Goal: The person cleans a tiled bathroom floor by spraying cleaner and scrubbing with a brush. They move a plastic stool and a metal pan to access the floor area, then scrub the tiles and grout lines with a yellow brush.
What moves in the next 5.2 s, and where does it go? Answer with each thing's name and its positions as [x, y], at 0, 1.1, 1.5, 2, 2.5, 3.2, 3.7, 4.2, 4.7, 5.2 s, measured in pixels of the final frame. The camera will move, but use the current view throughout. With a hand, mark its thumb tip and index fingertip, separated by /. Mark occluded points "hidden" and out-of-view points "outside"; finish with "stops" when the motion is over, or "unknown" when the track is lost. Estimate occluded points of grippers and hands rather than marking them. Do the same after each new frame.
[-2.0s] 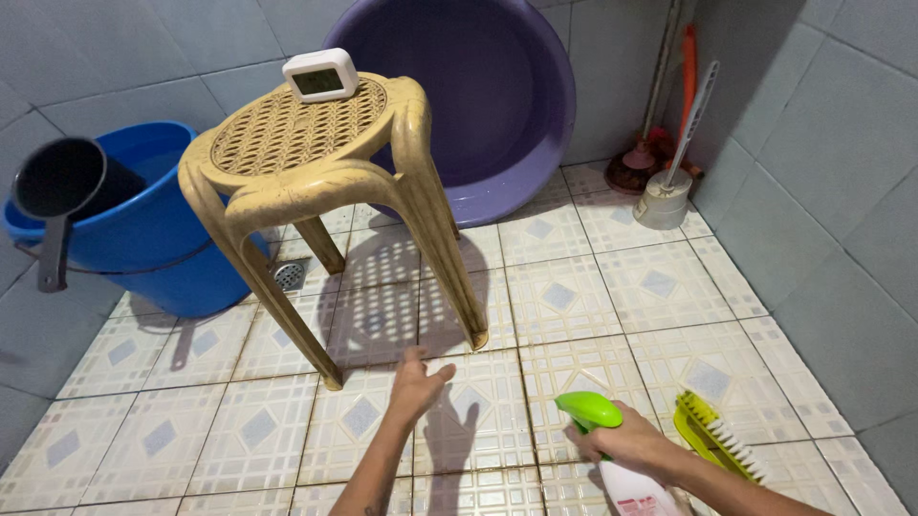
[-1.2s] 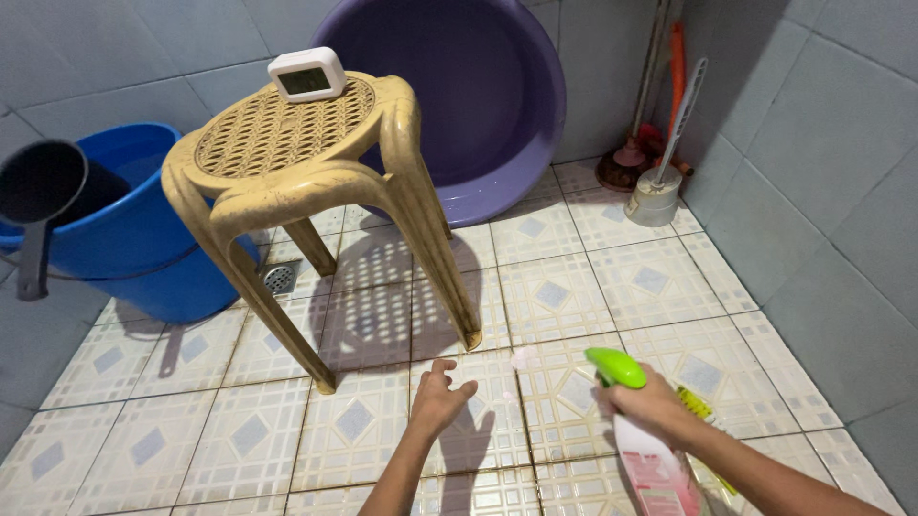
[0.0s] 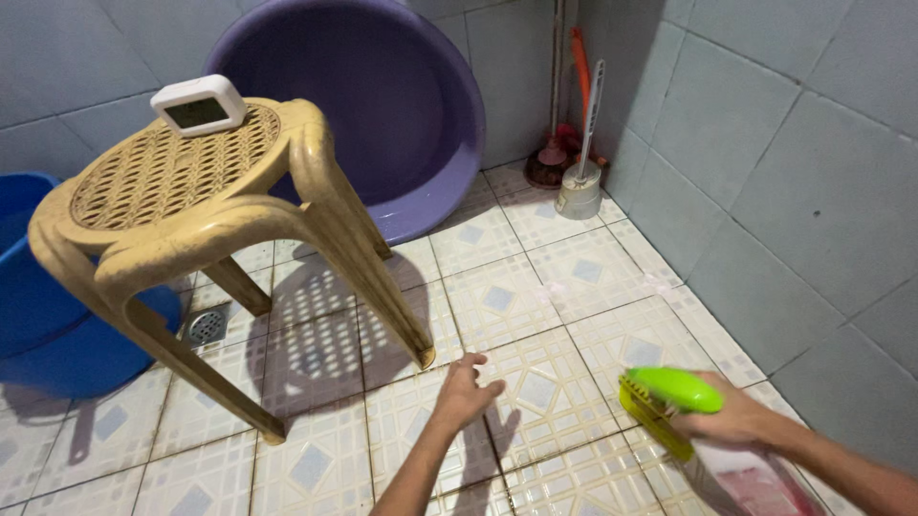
spray bottle with green trigger head: [729, 462] [377, 509] outside outside outside outside outside outside outside outside
left hand: [504, 383]/[482, 357] outside outside outside outside outside [405, 510]/[403, 508] [543, 488]/[530, 474] [689, 497]/[669, 462] outside/[747, 503]
right hand: [679, 424]/[658, 398] outside/[347, 506] outside outside outside outside outside outside outside outside

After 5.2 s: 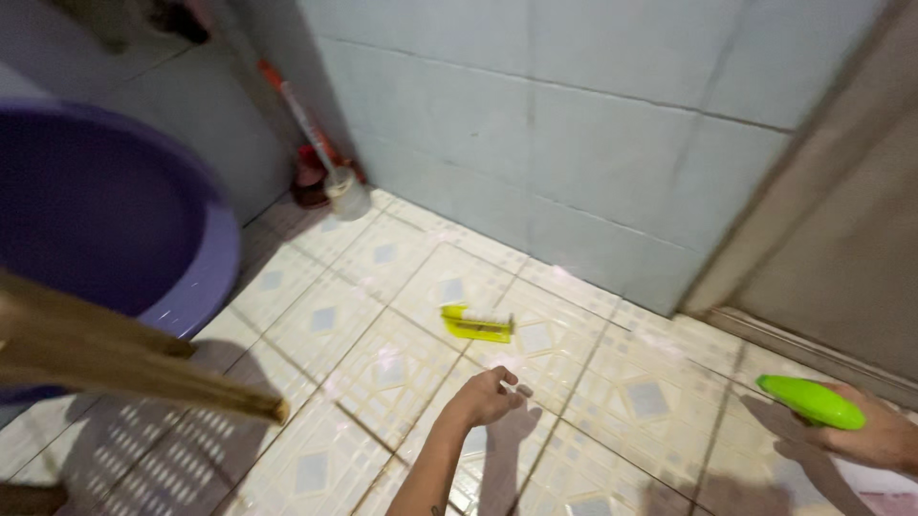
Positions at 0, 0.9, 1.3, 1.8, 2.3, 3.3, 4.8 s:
spray bottle with green trigger head: [846, 447] outside outside outside [695, 495] [560, 309] hidden
left hand: [521, 402]/[511, 382] [739, 424]/[729, 401] [833, 491]/[830, 463] [700, 470]/[691, 440] [454, 464]/[451, 434] outside outside
right hand: [811, 438]/[808, 419] outside outside outside [626, 478]/[605, 454] [547, 342]/[554, 330] outside

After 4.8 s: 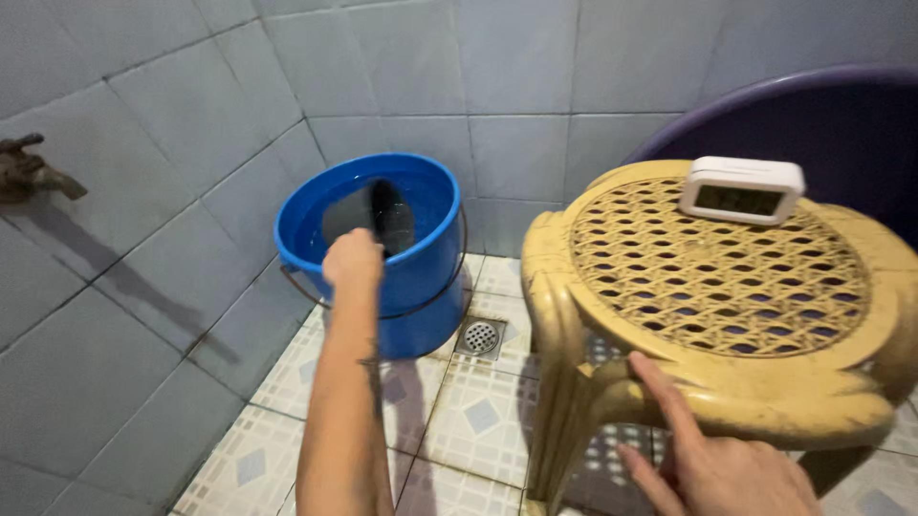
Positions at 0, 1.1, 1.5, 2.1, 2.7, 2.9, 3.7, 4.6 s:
black water dipper with handle: [367, 222] outside outside outside outside outside outside outside
tan plastic stool: [717, 344] [717, 344] [717, 344] [717, 344] [717, 344] [717, 344] [617, 308] [551, 288]
left hand: [379, 245]/[363, 243] outside outside [673, 474]/[660, 455] [756, 515]/[761, 490] [645, 484]/[607, 454] [571, 450]/[520, 388] outside
right hand: [639, 462]/[655, 364] outside outside outside outside/[862, 501] outside/[880, 483] [767, 498]/[788, 421] outside

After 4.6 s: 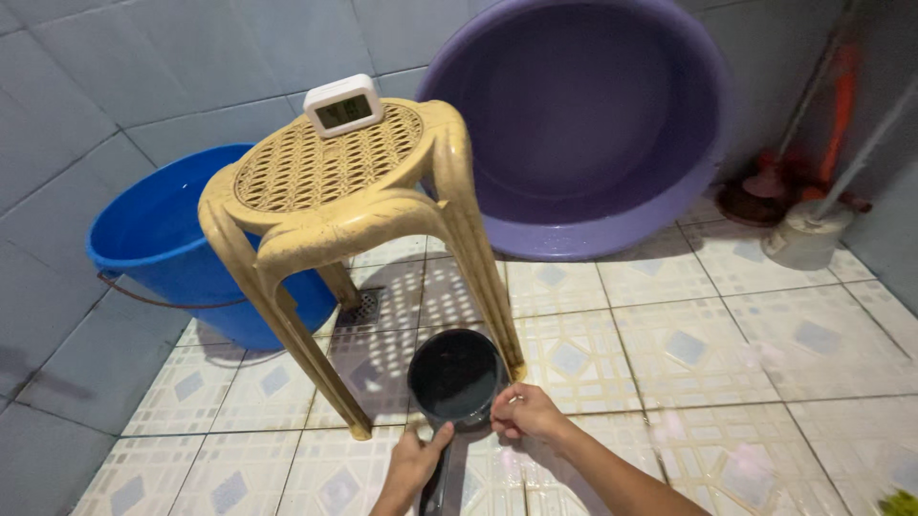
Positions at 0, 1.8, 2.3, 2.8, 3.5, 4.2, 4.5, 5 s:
yellow scrub brush: [898, 503] outside [917, 450] [895, 436] [766, 306] [770, 308] [784, 311] [795, 339]
black water dipper with handle: [456, 380] [424, 384] stops
left hand: [450, 422]/[419, 425] [463, 451]/[431, 426] outside [757, 438]/[741, 398] [693, 409]/[670, 366] [667, 377]/[650, 350] [666, 384]/[648, 354] [655, 368]/[620, 354]
right hand: [493, 407]/[498, 406] [886, 484]/outside [876, 422]/[910, 395] [848, 461]/[884, 419] [740, 332]/[758, 301] [748, 338]/[764, 301] [755, 341]/[774, 306] [769, 374]/[785, 336]

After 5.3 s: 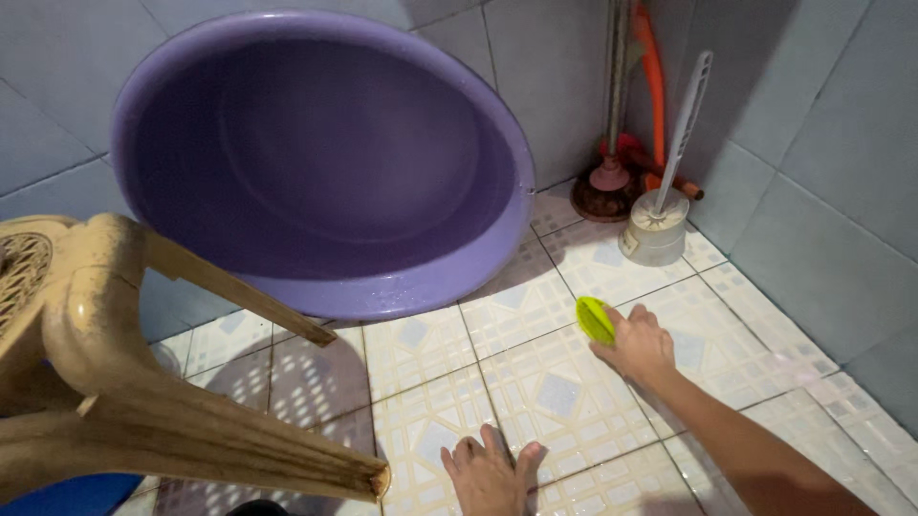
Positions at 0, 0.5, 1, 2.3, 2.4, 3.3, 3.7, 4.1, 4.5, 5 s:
yellow scrub brush: [600, 325] [647, 406] [615, 345] [794, 362] [824, 394] [717, 292] [818, 386] [710, 414] [752, 409] [804, 396]
left hand: [540, 446]/[487, 435] [529, 437]/[478, 430] [547, 456]/[484, 443] [546, 439]/[485, 431] [549, 442]/[486, 430] [544, 431]/[489, 426] [547, 444]/[491, 425] [566, 454]/[516, 428] [554, 461]/[504, 434] [534, 457]/[488, 430]
right hand: [595, 348]/[604, 305] [644, 435]/[651, 384] [610, 369]/[620, 326] [772, 383]/[820, 353] [802, 412]/[851, 383] [707, 314]/[726, 274] [792, 402]/[839, 382] [701, 441]/[728, 413] [733, 432]/[763, 395] [783, 411]/[824, 385]

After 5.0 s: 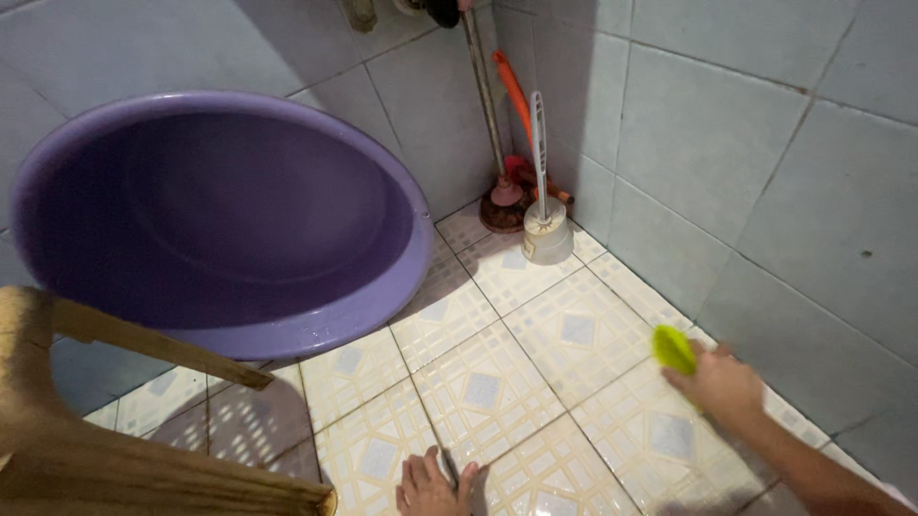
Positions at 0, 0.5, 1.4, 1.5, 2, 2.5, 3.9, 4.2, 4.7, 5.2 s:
yellow scrub brush: [678, 355] [567, 405] [549, 283] [583, 270] [501, 326] [566, 286] [475, 341] [469, 348] [470, 347] [452, 467]
left hand: [473, 462]/[430, 447] [457, 463]/[413, 448] [458, 445]/[429, 432] [452, 450]/[421, 437] [463, 454]/[432, 439] [452, 459]/[423, 445] [413, 473]/[383, 461] [425, 473]/[393, 464] [443, 481]/[409, 479] [418, 507]/[399, 479]
right hand: [665, 372]/[693, 343] [565, 428]/[577, 385] [540, 299]/[558, 276] [571, 286]/[597, 265] [498, 345]/[511, 313] [554, 304]/[580, 279] [469, 360]/[484, 333] [460, 366]/[479, 341] [463, 367]/[480, 338] [458, 496]/[451, 440]

